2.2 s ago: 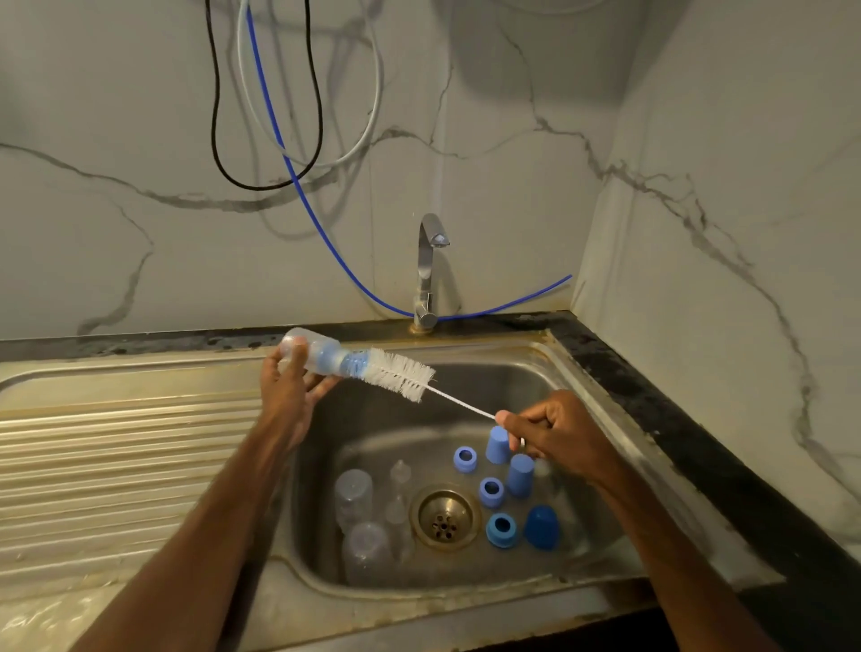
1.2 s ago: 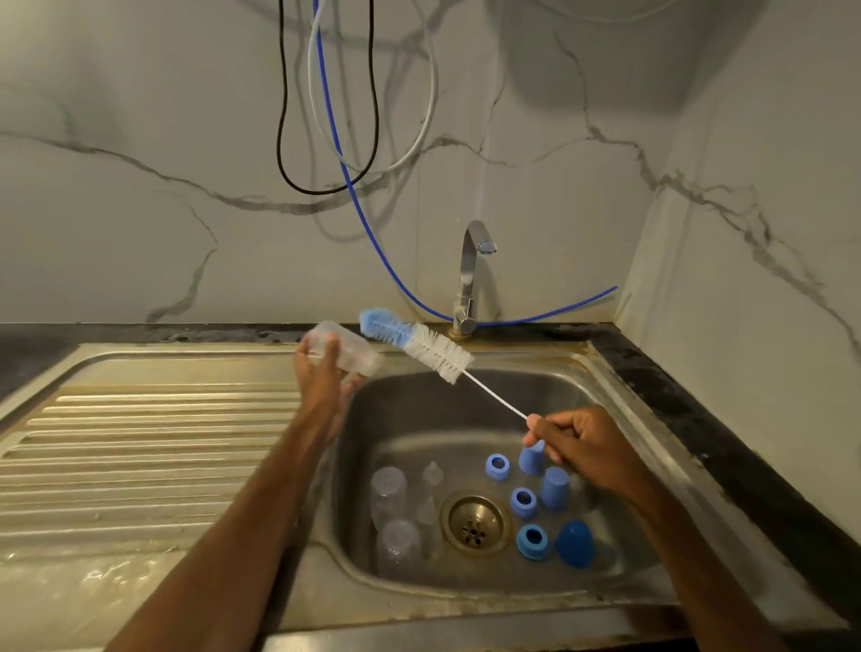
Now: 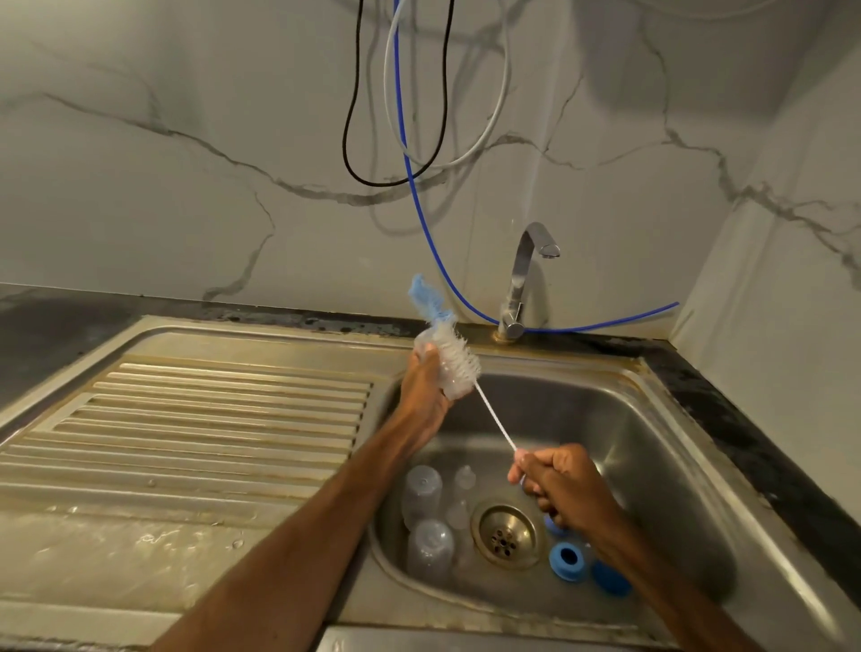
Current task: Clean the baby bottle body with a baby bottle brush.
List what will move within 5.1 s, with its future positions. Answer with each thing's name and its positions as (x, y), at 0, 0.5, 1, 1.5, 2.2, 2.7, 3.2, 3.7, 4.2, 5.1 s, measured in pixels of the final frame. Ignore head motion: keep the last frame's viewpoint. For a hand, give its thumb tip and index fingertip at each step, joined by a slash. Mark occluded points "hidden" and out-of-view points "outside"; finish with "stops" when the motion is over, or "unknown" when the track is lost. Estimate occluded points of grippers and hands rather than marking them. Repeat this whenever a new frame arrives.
clear baby bottle: (443, 363) (424, 362) (453, 372) (431, 366) (445, 371) (431, 374) (428, 370) (432, 370) (436, 372) (442, 369)
blue and white bottle brush: (460, 362) (464, 378) (464, 340) (450, 361) (466, 342) (460, 373) (474, 388) (469, 376) (465, 368) (470, 359)
left hand: (431, 348)/(441, 341) (416, 343)/(430, 336) (447, 348)/(453, 342) (420, 345)/(440, 343) (437, 340)/(457, 341) (428, 346)/(450, 346) (417, 337)/(447, 342) (414, 348)/(441, 347) (433, 340)/(459, 347) (434, 344)/(458, 352)
right hand: (520, 452)/(515, 487) (522, 467)/(520, 508) (517, 424)/(512, 463) (511, 444)/(511, 487) (516, 430)/(510, 468) (516, 462)/(515, 507) (527, 479)/(526, 521) (522, 466)/(519, 510) (513, 447)/(507, 487) (516, 447)/(510, 487)

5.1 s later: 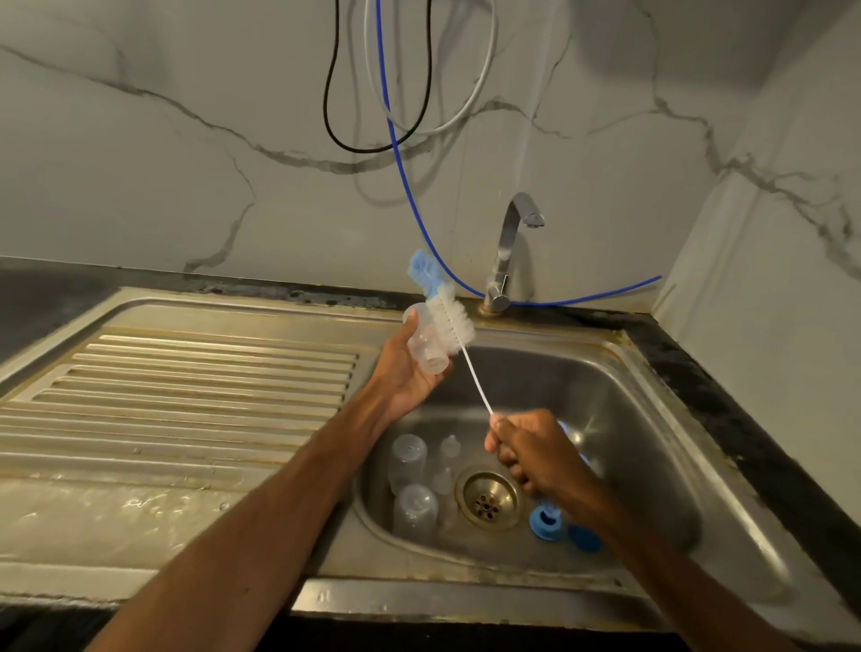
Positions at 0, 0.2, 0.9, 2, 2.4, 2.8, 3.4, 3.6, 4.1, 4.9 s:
clear baby bottle: (426, 339) (424, 337) (426, 344) (427, 345) (424, 345) (437, 343) (430, 346) (443, 348) (408, 342) (412, 325)
blue and white bottle brush: (453, 328) (460, 337) (456, 320) (451, 331) (454, 338) (462, 322) (455, 327) (478, 303) (447, 322) (459, 311)
left hand: (418, 314)/(443, 323) (417, 316)/(441, 319) (449, 349)/(424, 323) (445, 356)/(429, 321) (444, 356)/(431, 324) (457, 356)/(443, 328) (454, 356)/(442, 327) (462, 337)/(442, 325) (435, 327)/(430, 330) (440, 317)/(431, 321)
right hand: (498, 413)/(490, 451) (503, 425)/(496, 463) (506, 394)/(499, 430) (506, 406)/(507, 448) (508, 415)/(509, 455) (509, 401)/(506, 439) (510, 405)/(508, 444) (520, 382)/(512, 417) (485, 410)/(477, 446) (482, 405)/(476, 443)

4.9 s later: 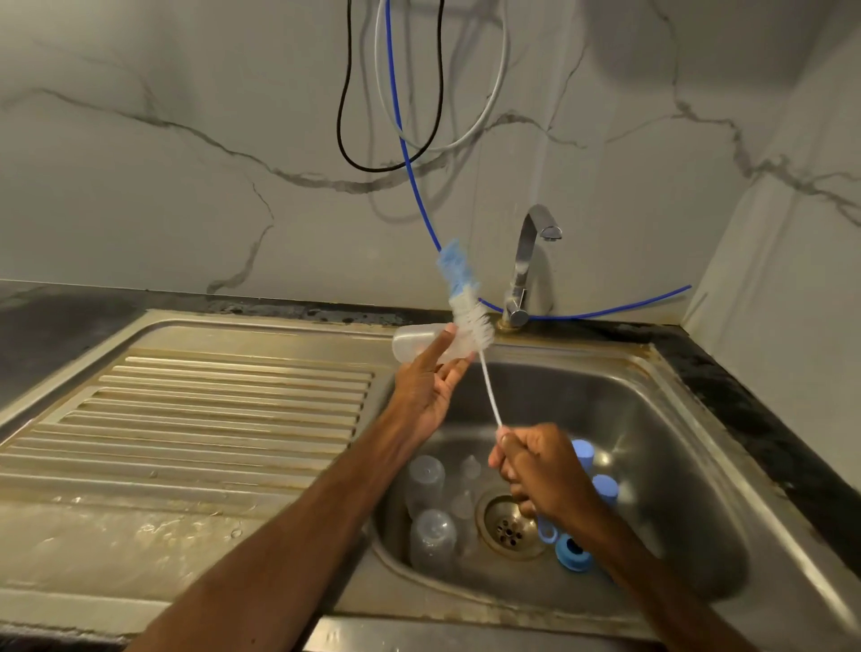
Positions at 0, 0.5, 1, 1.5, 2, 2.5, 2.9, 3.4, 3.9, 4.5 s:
clear baby bottle: (428, 343) (421, 344) (407, 347) (439, 341) (461, 380) (453, 424) (444, 437) (434, 433) stops
blue and white bottle brush: (475, 328) (466, 325) (459, 353) (484, 323) (497, 324) (502, 324) (501, 325) (503, 328) (503, 329) (487, 342)
clear bottle nipple: (470, 467) (470, 467) (470, 467) (470, 467) (470, 467) (470, 467) (470, 467) hidden hidden (472, 395)
left hand: (456, 334)/(447, 338) (447, 336)/(438, 339) (438, 334)/(429, 339) (468, 342)/(451, 338) (480, 365)/(456, 360) (457, 439)/(445, 397) (446, 451)/(437, 408) (477, 468)/(487, 441) (485, 451)/(490, 436) (465, 385)/(464, 389)
right hand: (501, 427)/(495, 467) (498, 426)/(490, 465) (494, 448)/(490, 490) (519, 411)/(513, 448) (550, 402)/(541, 435) (553, 400)/(547, 433) (551, 400)/(549, 434) (554, 402)/(552, 436) (553, 403)/(551, 438) (551, 419)/(554, 459)

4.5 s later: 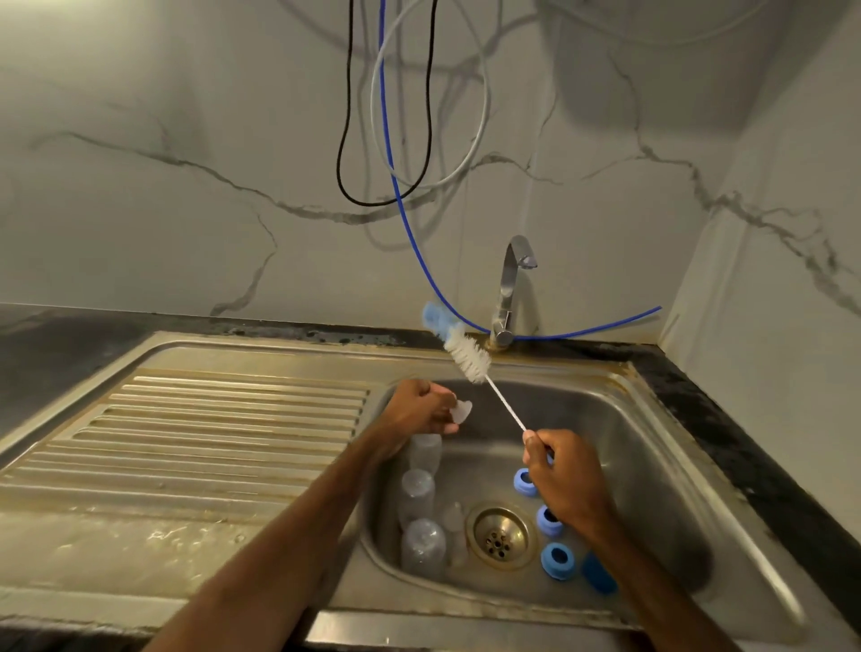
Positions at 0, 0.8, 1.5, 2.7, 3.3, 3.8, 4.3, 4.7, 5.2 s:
blue and white bottle brush: (472, 360) (471, 409) (477, 417) (464, 400) (452, 412) (460, 396) (448, 409) (454, 396) (457, 398)
clear bottle nipple: (460, 410) (399, 368) (395, 356) (382, 360) (380, 359) (375, 358) (376, 358) (374, 355) (360, 346)
left hand: (453, 401)/(453, 405) (399, 363)/(407, 362) (394, 347)/(403, 349) (383, 345)/(396, 345) (381, 342)/(395, 343) (376, 344)/(390, 344) (378, 342)/(389, 342) (377, 342)/(389, 342) (350, 338)/(367, 332)
right hand: (531, 431)/(534, 468) (553, 452)/(564, 489) (561, 462)/(583, 505) (553, 468)/(565, 510) (548, 469)/(560, 483) (551, 470)/(559, 477) (548, 477)/(556, 482) (552, 469)/(552, 484) (560, 460)/(571, 506)

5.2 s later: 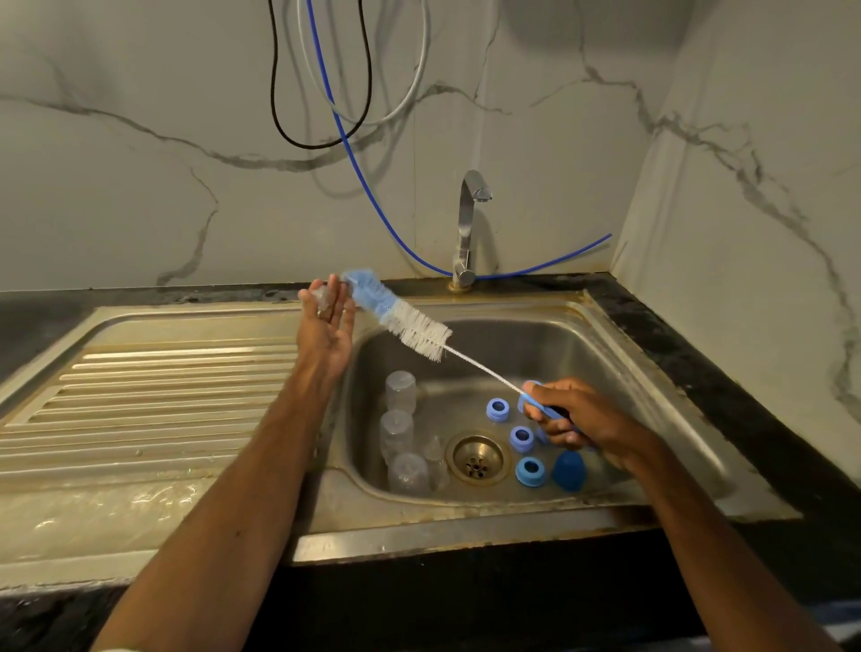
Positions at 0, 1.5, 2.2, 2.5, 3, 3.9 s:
blue and white bottle brush: (425, 335) (384, 300) (407, 291) (412, 284) (411, 303) (420, 290)
clear bottle nipple: (323, 298) hidden (386, 290) (399, 294) (403, 299) (410, 308)
left hand: (311, 291)/(328, 283) (385, 307)/(394, 300) (383, 300)/(388, 292) (397, 304)/(404, 296) (395, 310)/(396, 299) (414, 315)/(417, 309)
right hand: (525, 379)/(537, 417) (458, 363)/(452, 393) (466, 360)/(461, 402) (466, 360)/(461, 401) (472, 364)/(469, 408) (471, 354)/(465, 398)

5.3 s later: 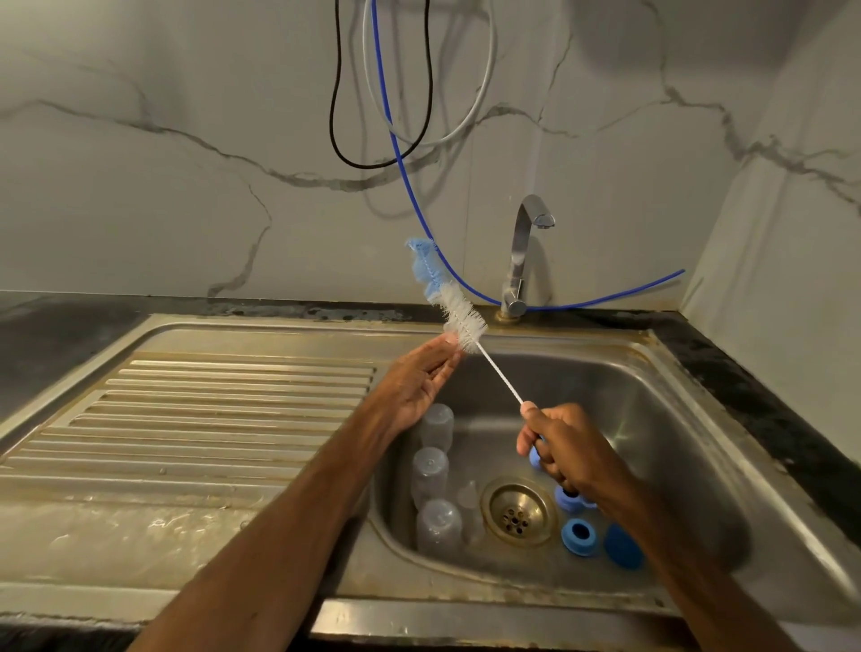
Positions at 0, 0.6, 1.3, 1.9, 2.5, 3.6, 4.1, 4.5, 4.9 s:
blue and white bottle brush: (465, 323) (467, 319) (471, 329) (473, 335) (493, 314) (485, 314) (491, 316) (485, 321) (457, 337)
clear bottle nipple: (455, 333) (447, 326) (452, 337) (452, 344) (506, 423) hidden hidden hidden hidden
periwinkle bottle screw ring: (535, 458) (535, 458) (535, 458) (535, 458) (535, 458) (535, 458) (535, 458) (526, 437) (512, 407)
left hand: (454, 344)/(458, 341) (448, 338)/(453, 327) (454, 342)/(460, 336) (454, 349)/(464, 338) (503, 425)/(508, 410) (485, 444)/(494, 421) (539, 456)/(550, 438) unknown
right hand: (527, 400)/(524, 452) (529, 396)/(526, 450) (535, 402)/(533, 456) (540, 407)/(542, 461) (555, 384)/(549, 430) (549, 383)/(546, 426) (563, 378)/(563, 421) (556, 382)/(560, 423) (534, 400)/(536, 437)

